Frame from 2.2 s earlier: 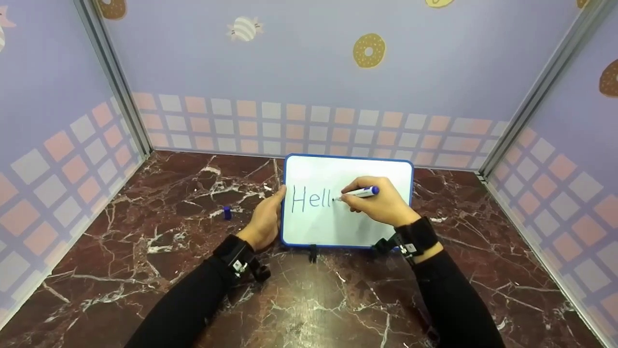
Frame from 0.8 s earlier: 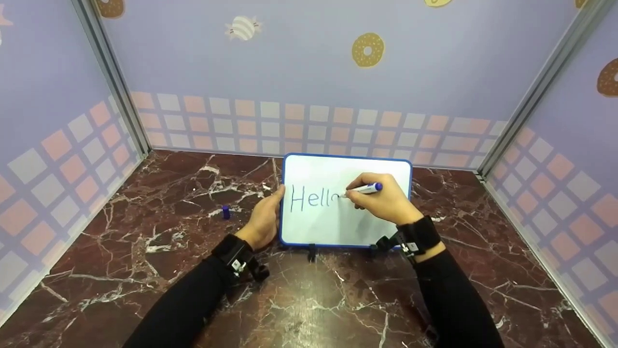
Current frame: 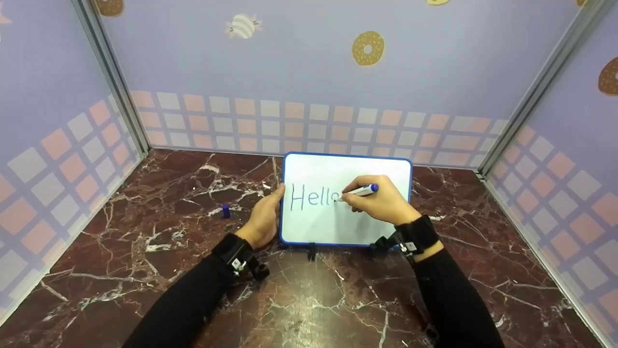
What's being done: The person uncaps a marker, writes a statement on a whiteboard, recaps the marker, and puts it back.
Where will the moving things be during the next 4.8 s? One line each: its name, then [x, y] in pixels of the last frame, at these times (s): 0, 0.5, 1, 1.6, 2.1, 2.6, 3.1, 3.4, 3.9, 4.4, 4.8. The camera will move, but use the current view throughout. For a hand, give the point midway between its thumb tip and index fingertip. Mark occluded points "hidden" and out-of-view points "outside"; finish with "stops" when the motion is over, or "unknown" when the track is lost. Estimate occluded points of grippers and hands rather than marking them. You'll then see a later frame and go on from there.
white and blue marker: [358, 192] [356, 193] [359, 191] [364, 188] [367, 188] [371, 191] stops
right hand: [339, 193] [338, 191] [338, 190] [343, 187] [348, 187] [352, 190] [351, 188] [351, 188] [352, 191] stops

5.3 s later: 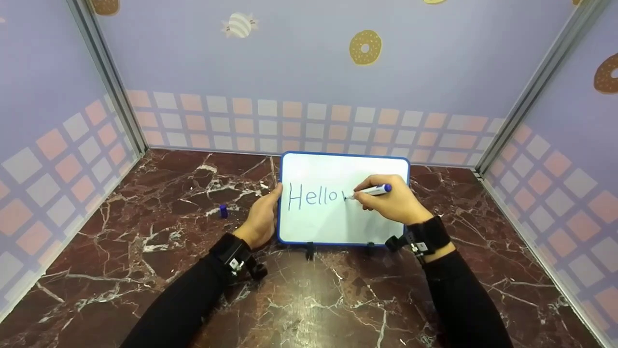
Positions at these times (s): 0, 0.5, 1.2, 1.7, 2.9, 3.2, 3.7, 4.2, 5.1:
white and blue marker: [370, 191] [372, 188] [373, 187] [373, 191] [374, 192] [377, 189] [378, 185] [379, 186] [386, 192]
right hand: [352, 191] [353, 187] [354, 186] [355, 190] [356, 193] [358, 189] [360, 184] [359, 185] [366, 190]

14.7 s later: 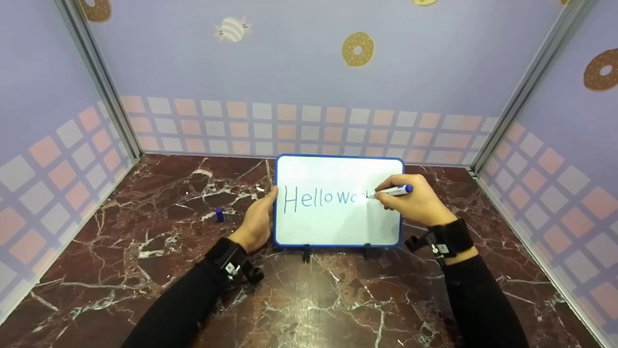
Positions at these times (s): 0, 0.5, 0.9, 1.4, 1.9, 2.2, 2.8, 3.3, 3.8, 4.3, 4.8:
right hand: [372, 191] [372, 195] [373, 195] [376, 192] [383, 186] [383, 185] [382, 184] [382, 187] [380, 193] stops

